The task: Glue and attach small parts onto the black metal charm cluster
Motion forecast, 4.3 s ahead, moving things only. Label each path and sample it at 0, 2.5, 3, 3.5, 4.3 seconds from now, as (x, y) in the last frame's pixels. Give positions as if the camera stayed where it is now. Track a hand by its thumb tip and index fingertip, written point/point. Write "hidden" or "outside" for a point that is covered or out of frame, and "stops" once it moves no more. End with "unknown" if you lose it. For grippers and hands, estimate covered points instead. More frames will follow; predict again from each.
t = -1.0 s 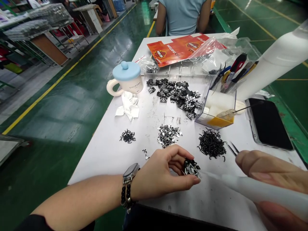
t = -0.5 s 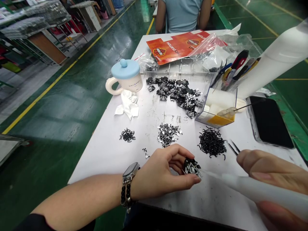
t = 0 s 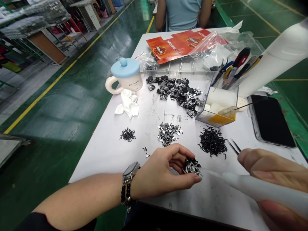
black and silver metal charm cluster: (193, 166) (194, 169) (200, 186) (199, 184) (196, 174)
white plastic glue bottle: (265, 191) (236, 137) (187, 122) stops
left hand: (203, 183)/(194, 160) (204, 187)/(196, 162) (206, 208)/(204, 180) (205, 205)/(203, 179) (203, 193)/(200, 165)
right hand: (255, 202)/(240, 190) (234, 137)/(246, 138) (189, 125)/(194, 115) (185, 133)/(184, 134) (201, 146)/(200, 145)

